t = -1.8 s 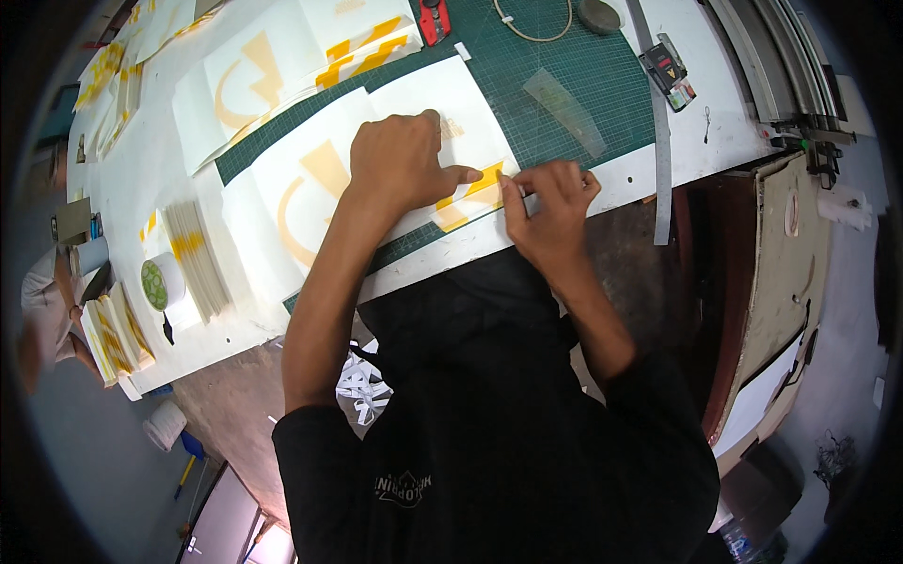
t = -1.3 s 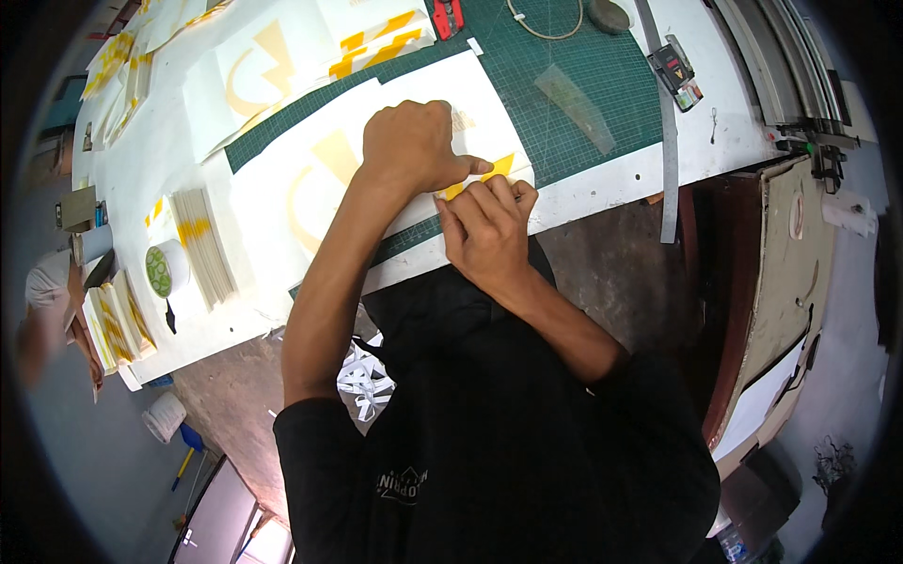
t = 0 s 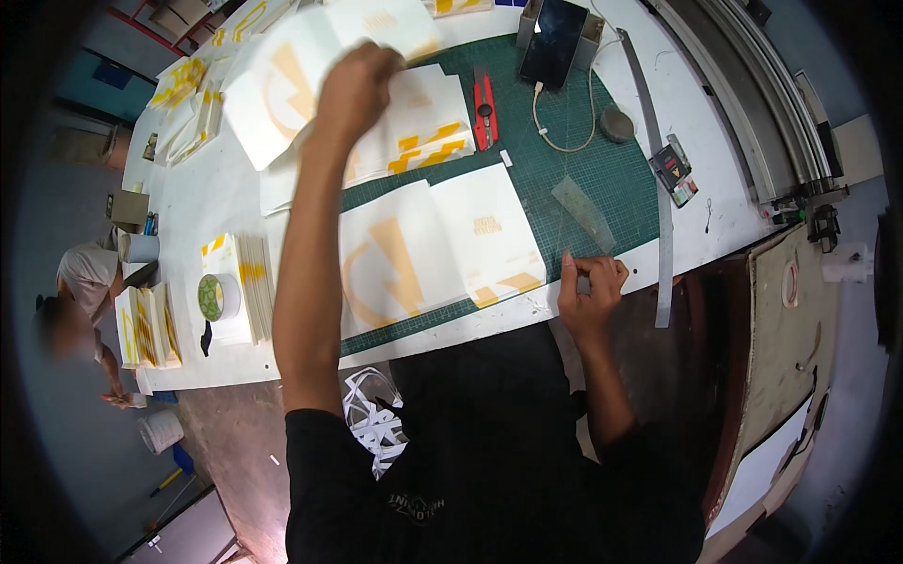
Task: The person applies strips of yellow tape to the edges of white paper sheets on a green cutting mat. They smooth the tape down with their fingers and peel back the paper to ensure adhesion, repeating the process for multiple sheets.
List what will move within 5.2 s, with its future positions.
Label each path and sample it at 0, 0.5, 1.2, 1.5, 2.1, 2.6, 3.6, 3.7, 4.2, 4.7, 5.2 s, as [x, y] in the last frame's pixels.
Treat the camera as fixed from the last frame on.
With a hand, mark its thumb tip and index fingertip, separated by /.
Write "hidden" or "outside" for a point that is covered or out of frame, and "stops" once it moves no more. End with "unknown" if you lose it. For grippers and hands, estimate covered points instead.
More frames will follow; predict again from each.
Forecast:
white paper sheet with yellow print: [327, 68] [370, 143] stops
left hand: [388, 72]/[398, 65] [438, 171]/[430, 157] [476, 280]/[475, 261] [478, 280]/[476, 261] [480, 278]/[475, 260] [479, 278]/[476, 260] [497, 323]/[485, 279] [498, 323]/[485, 279] [495, 321]/[481, 279] [483, 290]/[476, 275] [481, 269]/[463, 248]
right hand: [565, 260]/[573, 266] [557, 266]/[564, 266] [544, 291]/[550, 261] [542, 294]/[548, 262] [542, 294]/[549, 258] [525, 284]/[518, 265] [495, 276]/[503, 268] [495, 275]/[503, 267] [514, 269]/[524, 248] [548, 266]/[555, 255] [475, 297]/[487, 275]

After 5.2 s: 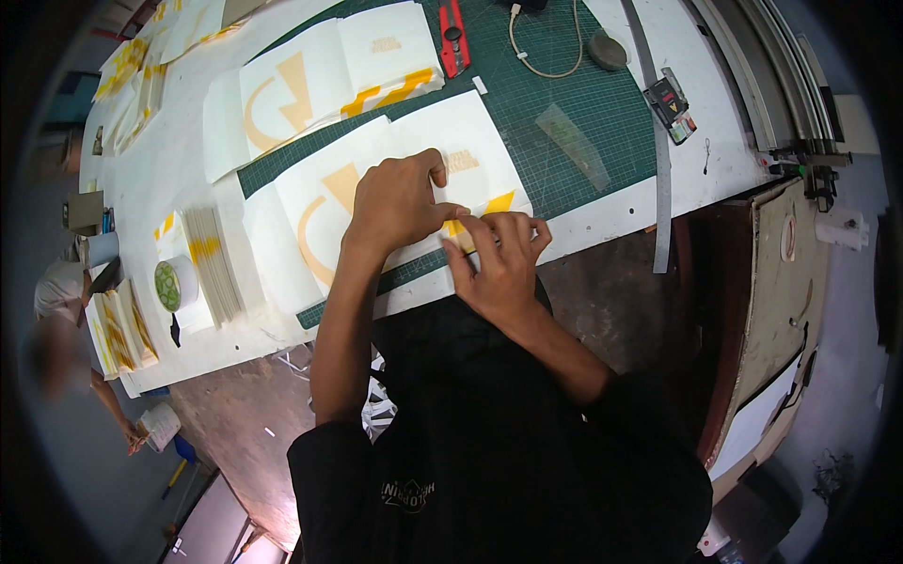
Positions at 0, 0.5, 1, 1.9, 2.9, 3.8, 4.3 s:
white paper sheet with yellow print: [381, 196] [384, 197] [169, 44] [322, 80] stops
left hand: [456, 212]/[433, 189] [468, 219]/[456, 202] [209, 15]/[206, 11] [403, 108]/[396, 90] [452, 212]/[445, 185] [442, 233]/[438, 202] [478, 274]/[461, 230]
right hand: [451, 245]/[464, 219] [567, 199]/[585, 191] [558, 192]/[572, 185] [516, 215]/[533, 192] [507, 235]/[530, 193] [474, 225]/[479, 217] [471, 220]/[478, 208]

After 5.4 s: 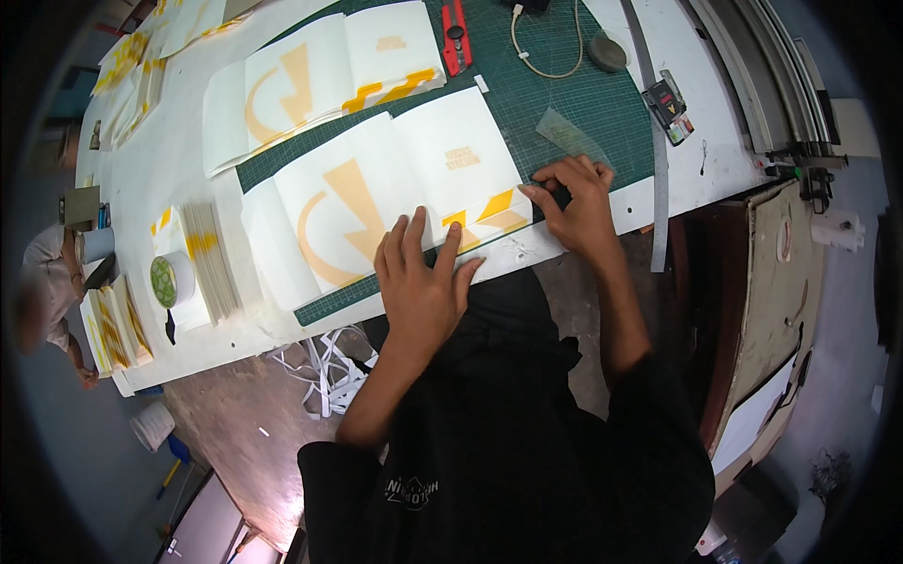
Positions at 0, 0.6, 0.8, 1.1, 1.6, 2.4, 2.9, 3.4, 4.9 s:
white paper sheet with yellow print: [378, 193] [378, 193] [380, 192] [379, 191] [379, 193] [380, 193] [380, 191] [378, 191] [322, 76]
left hand: [469, 261]/[454, 228] [466, 212]/[447, 197] [467, 214]/[445, 197] [468, 213]/[443, 198] [470, 212]/[443, 198] [469, 213]/[442, 199] [470, 208]/[436, 171] [475, 224]/[464, 211] [433, 152]/[426, 124]
right hand: [530, 191]/[538, 184] [530, 204]/[536, 191] [531, 199]/[536, 187] [514, 211]/[516, 185] [510, 235]/[515, 200] [532, 206]/[538, 199] [450, 240]/[466, 223] [563, 185]/[582, 178] [541, 222]/[537, 197]

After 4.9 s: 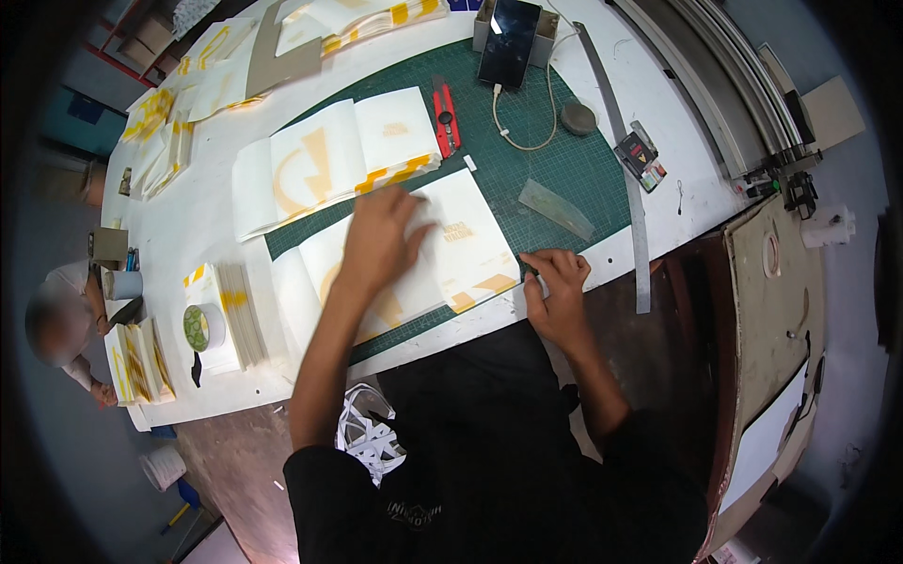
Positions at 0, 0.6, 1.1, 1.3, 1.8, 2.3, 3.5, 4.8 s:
left hand: [431, 226]/[423, 202] [453, 273]/[444, 251] stops
right hand: [530, 280]/[525, 258] [526, 287]/[519, 259] [523, 290]/[519, 257] [523, 292]/[519, 257] [523, 293]/[519, 257] [520, 289]/[520, 257] [514, 294]/[517, 260] [479, 299]/[474, 286]

